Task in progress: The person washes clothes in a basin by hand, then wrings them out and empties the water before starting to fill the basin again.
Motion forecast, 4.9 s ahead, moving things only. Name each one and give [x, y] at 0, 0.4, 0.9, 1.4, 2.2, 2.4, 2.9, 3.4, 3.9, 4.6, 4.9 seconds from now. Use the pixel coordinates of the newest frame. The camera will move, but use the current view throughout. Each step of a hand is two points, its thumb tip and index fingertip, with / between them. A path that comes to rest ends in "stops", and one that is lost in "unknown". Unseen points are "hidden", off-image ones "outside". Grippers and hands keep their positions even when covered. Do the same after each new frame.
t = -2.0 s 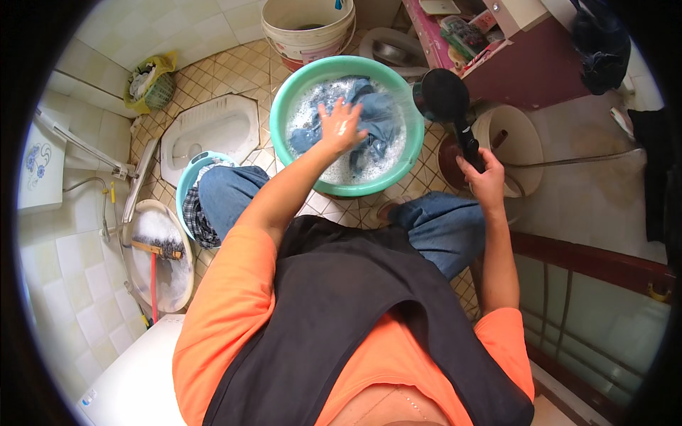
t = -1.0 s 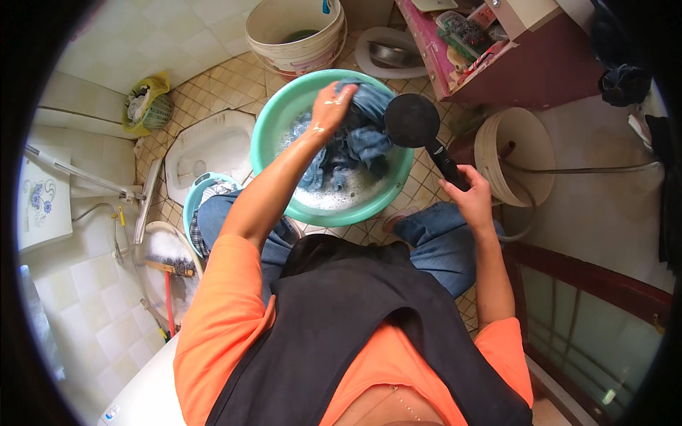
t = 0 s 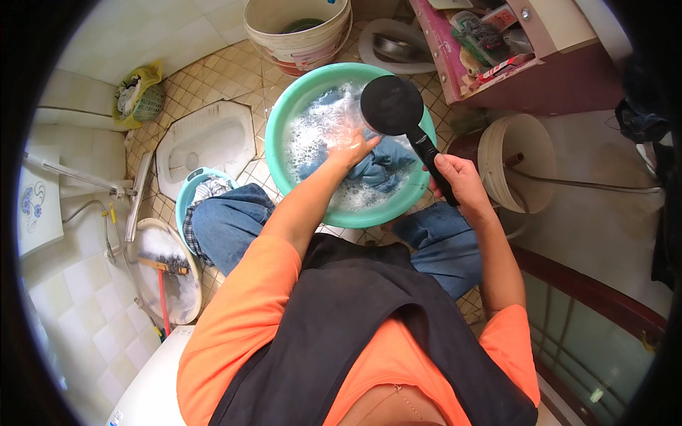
black handheld shower head: [403, 119] [403, 135] [456, 145] [521, 149] hidden hidden hidden hidden hidden hidden hidden
wet blue jeans: [364, 158] [356, 161] [364, 148] [361, 153] [339, 129] [346, 131] [351, 133] [352, 151] [354, 151] [349, 150] [348, 155]
left hand: [379, 138]/[366, 114] [367, 137]/[359, 119] [367, 131]/[350, 121] [368, 137]/[353, 120] [336, 145]/[312, 120] [343, 127]/[317, 120] [324, 92]/[350, 104] [347, 176]/[341, 129] [338, 136]/[333, 130] [314, 111]/[311, 108] [337, 155]/[330, 115]
right hand: [435, 159]/[429, 172] [437, 189]/[427, 178] [475, 209]/[473, 180] [515, 162]/[515, 161] [346, 156]/[353, 127] [359, 121]/[370, 109] [391, 113]/[389, 121] [351, 159]/[354, 131] [353, 113]/[363, 115] [385, 165]/[393, 165] [350, 167]/[354, 131]

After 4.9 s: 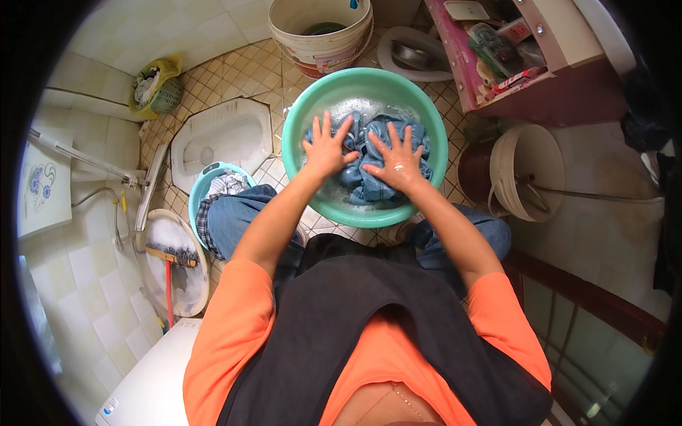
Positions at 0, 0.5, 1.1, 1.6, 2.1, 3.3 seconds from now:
wet blue jeans: [365, 158] [354, 161] [359, 131] [361, 150] [363, 161] [367, 153]
left hand: [355, 157]/[350, 118] [334, 131]/[332, 113] [347, 114]/[351, 70] [329, 165]/[321, 138] [339, 154]/[330, 148] [299, 130]/[288, 124]
right hand: [368, 169]/[372, 134] [351, 135]/[359, 119] [362, 184]/[367, 168] [387, 119]/[390, 107] [388, 144]/[406, 130] [438, 138]/[448, 127]

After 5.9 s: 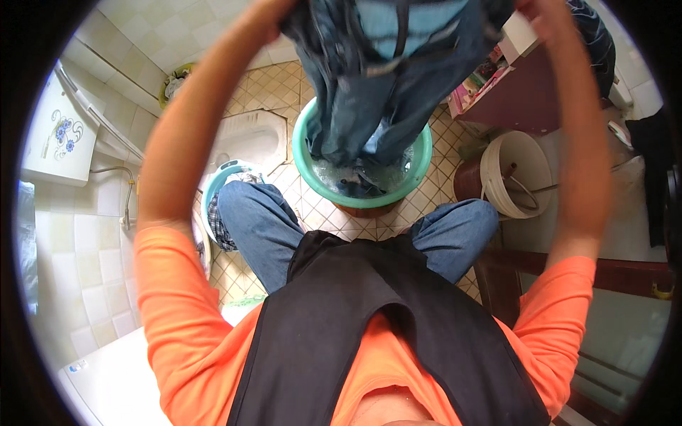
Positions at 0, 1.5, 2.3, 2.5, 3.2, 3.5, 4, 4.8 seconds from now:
wet blue jeans: [375, 75] [371, 139] [389, 77] [394, 78] [377, 148] [372, 159] [373, 135] [371, 163]
left hand: [304, 1]/[311, 3] [348, 114]/[342, 111] [378, 119]/[367, 70] [398, 105]/[394, 86] [364, 156]/[369, 124] [358, 157]/[366, 142] [359, 105]/[352, 114] [369, 158]/[365, 138]
right hand: outside [388, 107]/[396, 110] outside outside [393, 162]/[393, 129] [380, 158]/[387, 133] [400, 116]/[411, 110] [383, 171]/[383, 143]

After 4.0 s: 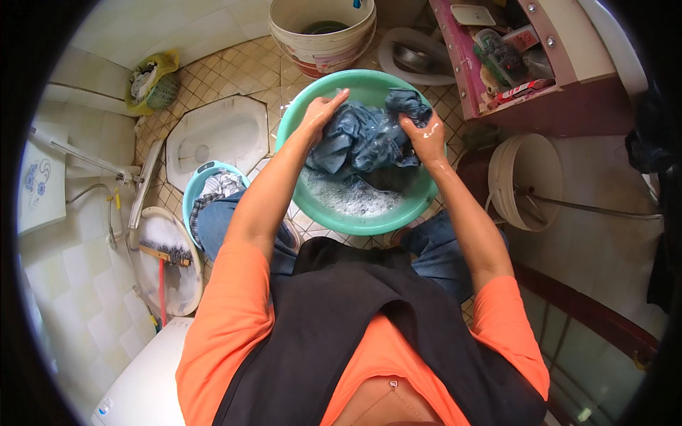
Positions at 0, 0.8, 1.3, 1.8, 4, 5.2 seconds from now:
wet blue jeans: [365, 136] [363, 166] [369, 145] [374, 158] [383, 85] [396, 114]
left hand: [348, 98]/[339, 105] [361, 160]/[356, 135] [347, 120]/[340, 119] [326, 146]/[325, 140] [381, 113]/[365, 75] [416, 106]/outside
right hand: [400, 117]/[413, 107] [377, 175]/[377, 142] [390, 125]/[408, 113] [431, 157]/[448, 136] unknown

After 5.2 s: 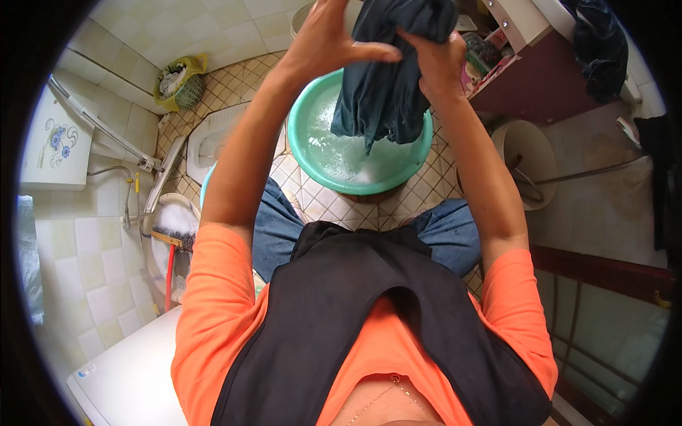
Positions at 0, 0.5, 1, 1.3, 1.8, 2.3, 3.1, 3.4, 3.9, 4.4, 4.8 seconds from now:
wet blue jeans: [389, 75] [361, 94] [377, 107] [377, 121] [368, 115] [386, 110] [367, 94] [374, 105] [368, 124] [369, 113] [360, 120]
left hand: [397, 56]/outside [370, 82]/[380, 71] [392, 107]/[398, 102] [409, 114]/[400, 97] [334, 101]/[358, 135] [364, 82]/[396, 83] [402, 130]/[400, 111] [400, 151]/[401, 132] [342, 78]/[381, 93] [380, 116]/[385, 127] [380, 113]/[383, 113]
right hand: [397, 29]/[410, 16] [393, 41]/[382, 35] [373, 47]/[374, 48] [368, 60]/[378, 46] [377, 103]/[357, 79] [403, 155]/[425, 132] [391, 111]/[369, 123] [377, 130]/[360, 146] [398, 110]/[360, 110] [382, 62]/[373, 60] [354, 77]/[379, 65]

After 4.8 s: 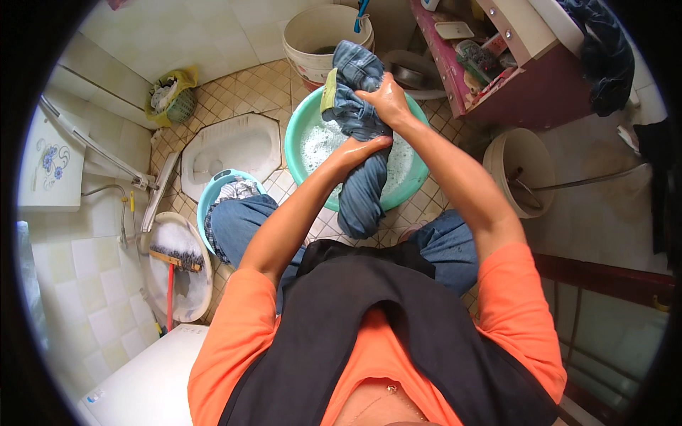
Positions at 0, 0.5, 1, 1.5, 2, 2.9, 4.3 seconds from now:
wet blue jeans: [362, 138] [349, 121] [372, 129] [361, 149] [349, 137] [367, 166] [347, 83]
left hand: [384, 133]/[385, 131] [308, 86]/[365, 94] [363, 118]/[383, 132] [374, 136]/[379, 149] [320, 112]/[362, 124] [384, 128]/[381, 130] [312, 89]/[353, 82]
right hand: [356, 93]/[380, 80] [423, 88]/[392, 95] [404, 58]/[382, 61] [352, 87]/[362, 80] [419, 77]/[369, 64] [343, 95]/[349, 84] [369, 18]/outside

